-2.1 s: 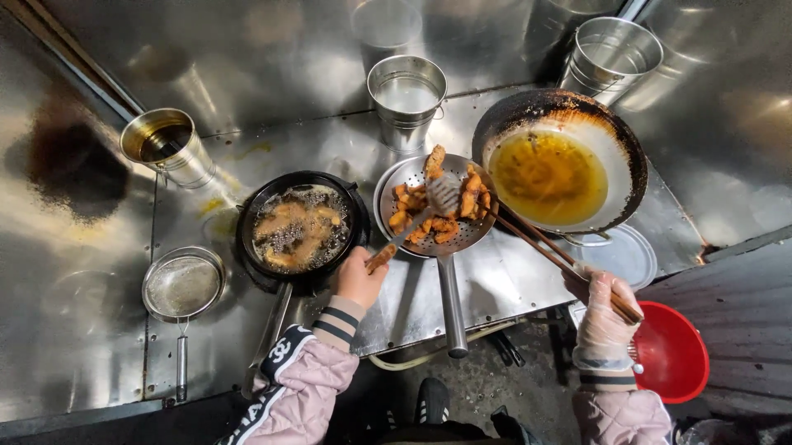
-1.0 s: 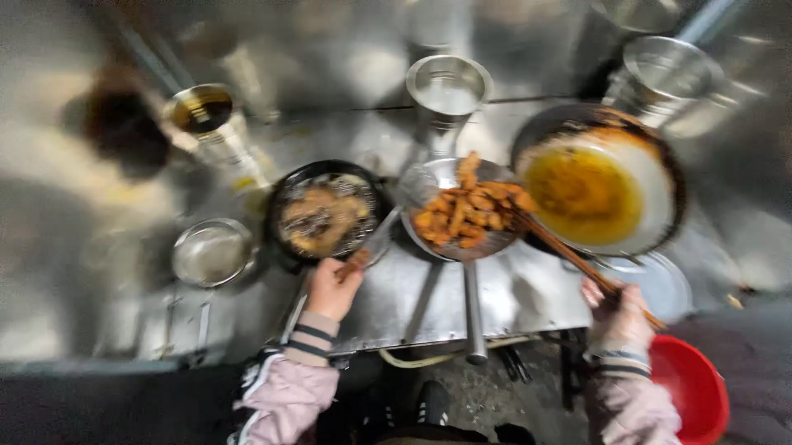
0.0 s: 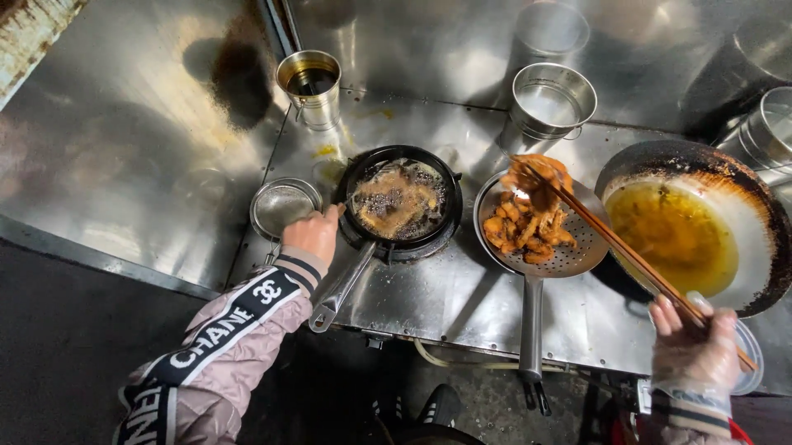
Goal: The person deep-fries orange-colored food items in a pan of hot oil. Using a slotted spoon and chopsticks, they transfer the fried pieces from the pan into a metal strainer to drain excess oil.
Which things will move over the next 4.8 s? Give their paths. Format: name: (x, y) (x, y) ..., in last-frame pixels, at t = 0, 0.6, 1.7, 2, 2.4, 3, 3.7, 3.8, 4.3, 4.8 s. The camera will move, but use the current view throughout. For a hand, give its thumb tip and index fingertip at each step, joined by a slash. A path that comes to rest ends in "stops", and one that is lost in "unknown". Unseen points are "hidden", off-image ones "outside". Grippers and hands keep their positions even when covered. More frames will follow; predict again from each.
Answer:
slotted metal spatula with wooden handle: (353, 205) (358, 234) (347, 235) (319, 212) (329, 202) (338, 208) (333, 216) (331, 216) (335, 221) (343, 223)
pair of long wooden chopsticks: (625, 253) (493, 188) (469, 163) (484, 162) (493, 200) (495, 214) (482, 235) (483, 244) (556, 238) (622, 249)
clump of orange fried pieces: (538, 177) (406, 167) (380, 181) hidden hidden hidden hidden hidden hidden hidden
left hand: (320, 227)/(329, 212) (319, 278)/(330, 253) (310, 283)/(311, 259) (289, 261)/(289, 239) (301, 236)/(303, 222) (314, 238)/(314, 233) (302, 231)/(295, 227) (298, 231)/(294, 227) (300, 241)/(294, 234) (304, 245)/(300, 253)
right hand: (733, 313)/(701, 310) (551, 184)/(552, 196) (491, 141)/(497, 148) (490, 140)/(500, 144) (506, 188)/(510, 196) (505, 195)/(508, 204) (487, 234)/(498, 233) (496, 245)/(498, 246) (591, 245)/(586, 245) (682, 272)/(666, 274)

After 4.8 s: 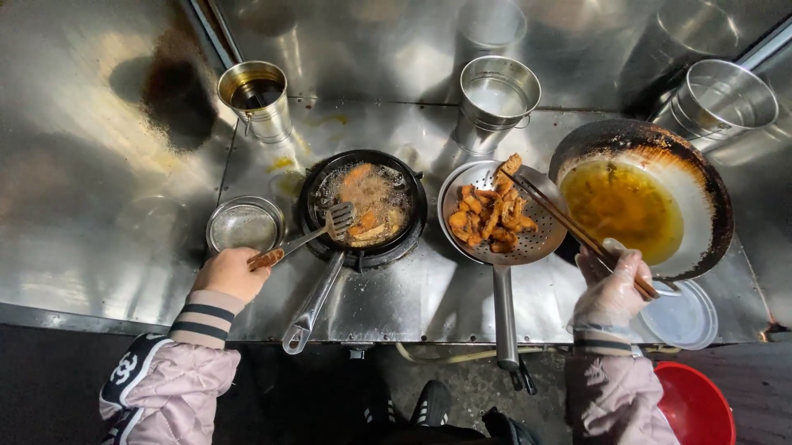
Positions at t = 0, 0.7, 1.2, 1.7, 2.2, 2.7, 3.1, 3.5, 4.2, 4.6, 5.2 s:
slotted metal spatula with wooden handle: (304, 240) (306, 239) (307, 253) (300, 249) (287, 233) (291, 238) (288, 238) (281, 229) (282, 247) (272, 230) (342, 215)
pair of long wooden chopsticks: (578, 232) (548, 232) (378, 210) (394, 182) (448, 191) (445, 208) (440, 203) (446, 196) (458, 208) (452, 197) (567, 203)
long breaded fried piece: (509, 168) (475, 170) (323, 197) hidden hidden hidden hidden hidden hidden hidden hidden
bunch of golden fried strips: hidden hidden hidden hidden (348, 233) (345, 224) (342, 215) (337, 206) (342, 222) (334, 207) (417, 198)
left hand: (265, 268)/(263, 277) (271, 271)/(272, 267) (290, 291)/(283, 287) (274, 287)/(269, 281) (254, 252)/(252, 247) (256, 259)/(251, 252) (249, 263)/(245, 254) (245, 258)/(239, 248) (243, 275)/(237, 265) (233, 259)/(228, 252) (299, 240)/(302, 230)
right hand: (634, 248)/(619, 252) (596, 248)/(592, 251) (402, 223)/(409, 222) (408, 174)/(407, 165) (461, 154)/(465, 155) (455, 191)/(463, 192) (452, 189)/(465, 187) (457, 182)/(468, 178) (471, 187)/(480, 190) (465, 179)/(476, 182) (615, 184)/(616, 187)

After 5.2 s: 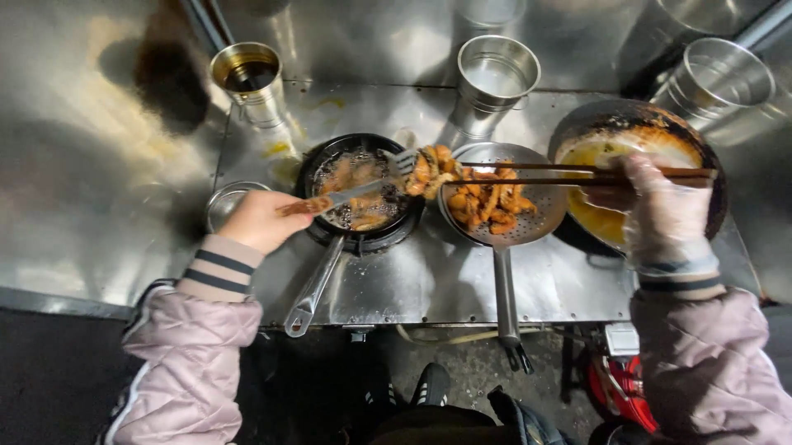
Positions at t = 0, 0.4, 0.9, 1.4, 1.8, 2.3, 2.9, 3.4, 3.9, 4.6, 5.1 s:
slotted metal spatula with wooden handle: (351, 193) (435, 199) (344, 185) (298, 215) (287, 216) (284, 222) (289, 224) (286, 223) (291, 224) (287, 219) (317, 206)
pair of long wooden chopsticks: (579, 174) (631, 217) (550, 194) (443, 195) (443, 196) (453, 194) (443, 207) (470, 201) (474, 203) (507, 165) (637, 203)
bunch of golden fried strips: (432, 171) (505, 201) stops
left hand: (309, 218)/(312, 209) (404, 220)/(397, 227) (299, 227)/(299, 214) (259, 262)/(251, 248) (250, 266)/(246, 253) (249, 269)/(244, 256) (254, 267)/(251, 257) (252, 267)/(249, 257) (257, 265)/(252, 256) (250, 262)/(252, 253) (278, 252)/(274, 239)
right hand: (628, 153)/(628, 157) (666, 197)/(669, 203) (585, 181)/(592, 186) (447, 175)/(456, 175) (475, 172)/(478, 175) (497, 175)/(497, 183) (454, 191)/(462, 194) (524, 185)/(522, 196) (528, 185)/(531, 194) (546, 147)/(556, 152) (674, 184)/(689, 194)

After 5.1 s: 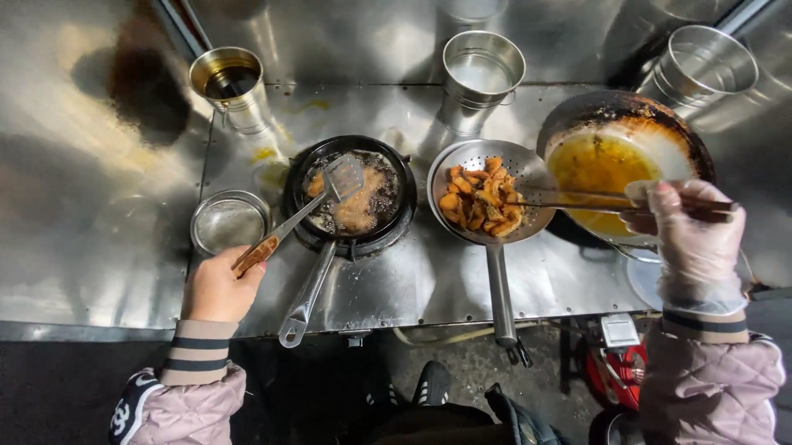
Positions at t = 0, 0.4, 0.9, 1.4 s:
pair of long wooden chopsticks: (619, 201) (654, 211) (614, 224) (555, 198)
left hand: (260, 265)/(256, 252) (261, 265)/(257, 253) (250, 272)/(243, 258) (245, 275)/(239, 262)
right hand: (654, 182)/(669, 191) (693, 194)/(688, 204) (640, 198)/(645, 211) (581, 192)/(575, 197)

